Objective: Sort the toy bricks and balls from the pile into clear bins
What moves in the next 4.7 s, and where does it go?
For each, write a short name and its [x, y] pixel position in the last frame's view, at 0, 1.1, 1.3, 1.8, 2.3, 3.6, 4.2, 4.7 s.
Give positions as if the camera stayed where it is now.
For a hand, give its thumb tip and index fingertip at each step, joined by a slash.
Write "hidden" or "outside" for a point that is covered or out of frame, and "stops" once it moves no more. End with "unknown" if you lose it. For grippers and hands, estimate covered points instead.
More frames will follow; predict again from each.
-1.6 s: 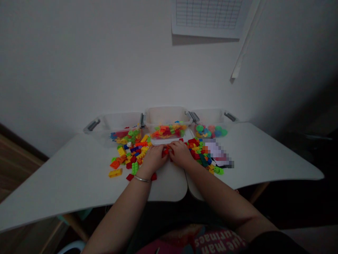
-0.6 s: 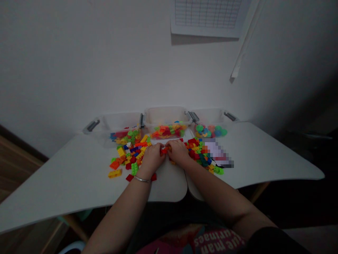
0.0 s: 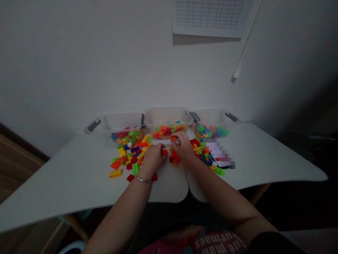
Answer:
small blue brick: [177, 142] [178, 124] stops
small orange brick: hidden hidden hidden hidden hidden hidden [178, 140] [182, 122]
right hand: [175, 142]/[170, 136] [176, 123]/[178, 124] [178, 123]/[176, 119] [182, 140]/[181, 137] [181, 141]/[182, 139] [175, 143]/[173, 139] [177, 139]/[176, 138] [183, 121]/[178, 120]

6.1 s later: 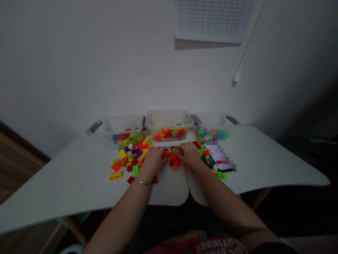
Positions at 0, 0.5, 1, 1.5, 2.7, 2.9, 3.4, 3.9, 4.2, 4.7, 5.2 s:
yellow brick: hidden hidden hidden hidden hidden hidden hidden hidden hidden [148, 140] [169, 146]
left hand: [167, 156]/[167, 151] [166, 156]/[167, 150] [166, 155]/[168, 150] [167, 155]/[168, 151] [151, 148]/[146, 142] [152, 148]/[147, 143] [154, 148]/[150, 148] [154, 149]/[149, 145] [152, 149]/[148, 147] [153, 146]/[153, 145] [170, 153]/[169, 150]
right hand: [176, 153]/[176, 149] [175, 153]/[175, 148] [175, 153]/[175, 146] [176, 151]/[176, 146] [181, 122]/[178, 124] [181, 126]/[177, 123] [174, 148]/[171, 146] [171, 152]/[170, 148] [173, 152]/[172, 150] [174, 152]/[172, 147] [171, 152]/[170, 147]

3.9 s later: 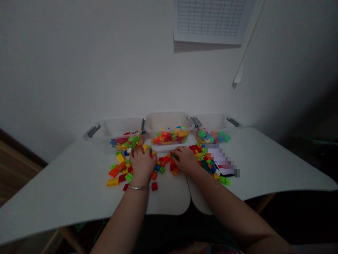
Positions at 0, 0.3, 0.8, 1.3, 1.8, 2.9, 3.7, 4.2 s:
yellow brick: hidden hidden [148, 145] [170, 151] [174, 152] [180, 131] stops
left hand: [154, 154]/[149, 150] [152, 154]/[148, 152] [153, 151]/[153, 150] [170, 159]/[170, 155] [170, 159]/[173, 154] [156, 156]/[151, 153] [155, 156]/[151, 151] [159, 156]/[157, 153]
right hand: [172, 157]/[171, 153] [174, 157]/[173, 155] [174, 157]/[173, 152] [172, 157]/[171, 152] [174, 155]/[175, 152] [181, 129]/[181, 133] [181, 141]/[176, 138] [169, 162]/[166, 155]

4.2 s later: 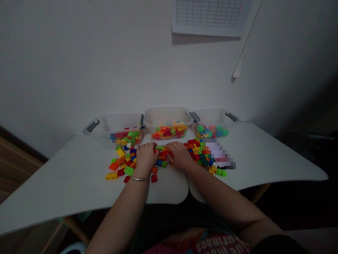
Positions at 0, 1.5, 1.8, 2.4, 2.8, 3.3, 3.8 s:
long orange brick: hidden [156, 151] [156, 151] [156, 151] [156, 151] [173, 146] [183, 124]
lime green brick: [129, 171] hidden [134, 173] [134, 172] [139, 173] hidden hidden
bunch of colorful toy bricks: [126, 157] [121, 159] [134, 158] [138, 159] [148, 159] [138, 158] [137, 158]
left hand: [157, 149]/[156, 146] [143, 144]/[138, 141] [130, 145]/[121, 145] [136, 146]/[129, 147] [147, 147]/[144, 144] [164, 149]/[165, 145] [164, 152]/[166, 148]
right hand: [167, 154]/[164, 148] [169, 151]/[168, 151] [170, 150]/[169, 151] [172, 150]/[170, 151] [172, 150]/[171, 151] [176, 146]/[172, 144] [184, 126]/[179, 123]

